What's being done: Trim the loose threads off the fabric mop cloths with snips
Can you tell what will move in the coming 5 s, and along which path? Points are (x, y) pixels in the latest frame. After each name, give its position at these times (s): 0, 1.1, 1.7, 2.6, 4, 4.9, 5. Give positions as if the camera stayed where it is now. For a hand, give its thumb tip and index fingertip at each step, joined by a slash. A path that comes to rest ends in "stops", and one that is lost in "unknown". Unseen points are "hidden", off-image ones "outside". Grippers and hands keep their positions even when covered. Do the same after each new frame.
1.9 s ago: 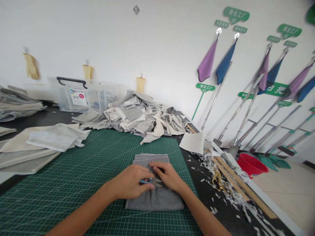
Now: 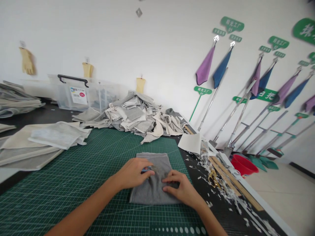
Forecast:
left hand: (154, 173)/(154, 168) (152, 172)/(154, 166) (152, 172)/(152, 168) (152, 171)/(153, 164) (158, 177)/(160, 172) stops
right hand: (163, 190)/(162, 185) (197, 183)/(192, 176) (170, 196)/(166, 202) (219, 175)/(215, 171) (173, 160)/(171, 159) (217, 170)/(211, 160) (216, 169)/(212, 164)

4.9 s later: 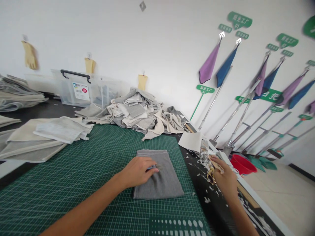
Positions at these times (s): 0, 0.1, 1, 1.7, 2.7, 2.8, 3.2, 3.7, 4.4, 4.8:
blue-handled thread snips: (152, 167) (151, 168) (153, 169) (154, 169) (157, 175) (158, 176) (161, 180) (162, 173) (159, 171) (161, 172)
left hand: (157, 170)/(158, 167) (158, 171)/(158, 168) (158, 174)/(159, 169) (159, 174)/(160, 170) (160, 179)/(160, 176) (161, 180)/(160, 179) (166, 184)/(165, 182) (164, 176)/(165, 171) (161, 173)/(162, 169) (163, 175)/(162, 173)
right hand: (217, 168)/(211, 158) (216, 167)/(212, 162) (172, 157)/(168, 154) stops

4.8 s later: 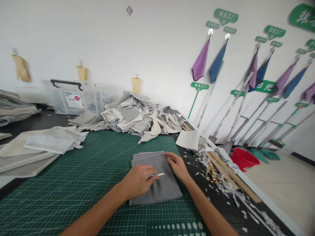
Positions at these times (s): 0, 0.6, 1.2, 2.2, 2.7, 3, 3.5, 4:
blue-handled thread snips: (156, 175) (155, 173) (148, 166) (115, 147) (119, 148) (119, 152) (123, 149) (126, 147)
dark gray mop cloth: (154, 178) (154, 178) (154, 178) (148, 170) (118, 116) (54, 113) (48, 142) (48, 142)
left hand: (157, 177)/(157, 176) (157, 176)/(157, 174) (150, 167)/(150, 165) (120, 145)/(123, 145) (121, 146)/(125, 147) (121, 150)/(126, 149) (123, 150)/(126, 151) (126, 147)/(128, 151)
right hand: (168, 158)/(164, 154) (168, 158)/(165, 153) (168, 158)/(165, 152) (154, 183)/(149, 177) (112, 104)/(114, 110) (46, 113)/(62, 110) (134, 149)/(130, 144) (150, 133)/(151, 131)

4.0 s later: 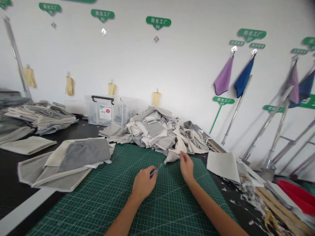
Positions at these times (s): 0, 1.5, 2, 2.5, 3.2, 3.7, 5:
blue-handled thread snips: (156, 170) (143, 165) (128, 169) (141, 172) (136, 166) (204, 222) (171, 200)
light gray mop cloth: hidden (190, 105) (210, 209) outside outside (222, 235) (207, 226)
left hand: (156, 170)/(157, 174) (148, 163)/(150, 163) (139, 167)/(139, 166) (149, 171)/(147, 170) (145, 167)/(144, 164) (200, 228)/(208, 218) (177, 207)/(178, 200)
right hand: (180, 154)/(179, 151) (203, 107)/(197, 100) (194, 195)/(183, 179) (196, 222)/(185, 202) (185, 195)/(176, 181) (185, 195)/(184, 198) (185, 218)/(180, 189)

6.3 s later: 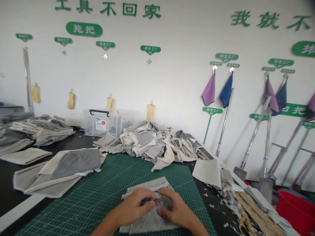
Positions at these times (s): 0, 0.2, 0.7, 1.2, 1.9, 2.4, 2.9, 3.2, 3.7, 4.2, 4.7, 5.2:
blue-handled thread snips: (152, 201) (149, 202) (148, 205) (148, 205) (147, 205) (148, 203) (148, 205) (150, 209) (147, 202) stops
left hand: (155, 203)/(157, 202) (153, 211)/(155, 201) (153, 210)/(155, 207) (150, 210)/(154, 202) (152, 210)/(153, 211) (153, 208)/(154, 201) (152, 208)/(155, 202) (155, 213)/(158, 208) (152, 205)/(155, 201) (155, 209)/(157, 203) (152, 205)/(155, 201) (153, 206)/(156, 200)

